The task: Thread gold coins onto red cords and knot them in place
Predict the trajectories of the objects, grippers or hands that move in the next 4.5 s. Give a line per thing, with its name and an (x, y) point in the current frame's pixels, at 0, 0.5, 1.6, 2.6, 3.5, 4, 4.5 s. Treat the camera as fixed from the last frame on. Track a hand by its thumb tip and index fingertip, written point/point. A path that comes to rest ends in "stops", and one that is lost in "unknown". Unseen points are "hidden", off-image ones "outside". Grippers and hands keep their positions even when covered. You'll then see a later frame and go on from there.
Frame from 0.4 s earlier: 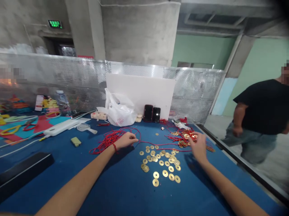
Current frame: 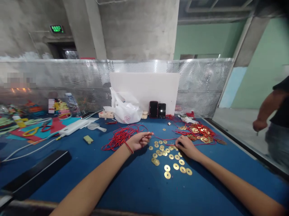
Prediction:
red cord: (163, 139) (163, 141) (148, 150) (148, 147) (139, 131) (147, 128) (162, 129)
gold coin: hidden (170, 146) (149, 149) (152, 147) (160, 139) (184, 131) hidden
left hand: (150, 134)/(152, 135) (154, 138)/(157, 135) (146, 154)/(146, 152) (145, 148)/(144, 149) (116, 123)/(118, 123) (113, 126)/(114, 126) (133, 128)/(130, 129)
right hand: (176, 144)/(177, 147) (171, 146)/(170, 148) (150, 151)/(151, 154) (152, 147)/(150, 148) (160, 139)/(158, 137) (179, 128)/(181, 129) (202, 129)/(203, 128)

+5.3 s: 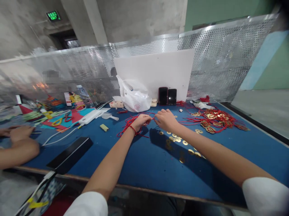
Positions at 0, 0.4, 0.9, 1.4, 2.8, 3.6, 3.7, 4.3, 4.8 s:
red cord: (153, 119) (151, 118) (154, 113) (159, 105) (176, 105) (154, 117) stops
left hand: (152, 119)/(150, 121) (152, 118)/(149, 120) (153, 110)/(158, 114) (154, 113)/(154, 116) (155, 117)/(154, 118) (152, 116)/(151, 118) (153, 117)/(151, 118) (156, 120)/(155, 121) (154, 115)/(153, 117)
right hand: (156, 120)/(157, 119) (153, 120)/(153, 121) (152, 105)/(148, 108) (170, 90)/(165, 94) (205, 93)/(201, 97) (157, 115)/(156, 116) (156, 116)/(155, 116) (158, 111)/(157, 112) (154, 111)/(154, 115)

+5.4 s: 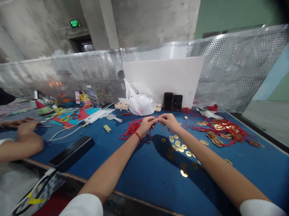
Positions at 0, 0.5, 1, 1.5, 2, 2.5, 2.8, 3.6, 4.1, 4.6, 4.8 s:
red cord: (160, 122) (159, 121) (152, 121) (150, 119) (159, 114) (155, 121) (156, 123) (155, 123) (158, 126) stops
gold coin: (157, 118) (157, 117) (157, 116) (157, 115) (178, 99) (158, 118) (156, 118) (157, 122) (157, 118) (159, 122) (159, 122)
left hand: (160, 119)/(156, 122) (157, 117)/(156, 119) (151, 114)/(150, 115) (142, 114)/(141, 117) (147, 115)/(146, 116) (153, 116)/(152, 117) (155, 118)/(155, 119) (152, 118)/(153, 121) (158, 120)/(157, 121) (161, 124)/(161, 125) (161, 125)/(161, 127)
right hand: (158, 119)/(158, 121) (160, 118)/(161, 121) (155, 123)/(152, 120) (162, 113)/(156, 113) (179, 94)/(175, 96) (157, 118)/(159, 124) (158, 117)/(160, 123) (159, 124)/(160, 129) (158, 118)/(162, 124) (159, 120)/(161, 122) (159, 121)/(162, 123)

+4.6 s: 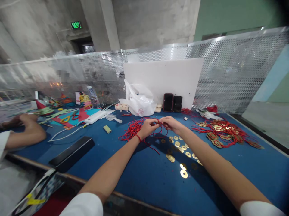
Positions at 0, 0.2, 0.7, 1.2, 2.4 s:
red cord: (158, 128) (159, 128) (165, 115) (155, 126) (161, 124)
left hand: (160, 125)/(161, 125) (161, 126)/(161, 127) (156, 120)/(156, 123) (157, 123)/(155, 125) (159, 124)/(158, 126)
right hand: (159, 121)/(161, 123) (159, 122)/(162, 124) (186, 109)/(187, 108) (154, 126)/(154, 120) (164, 117)/(167, 122)

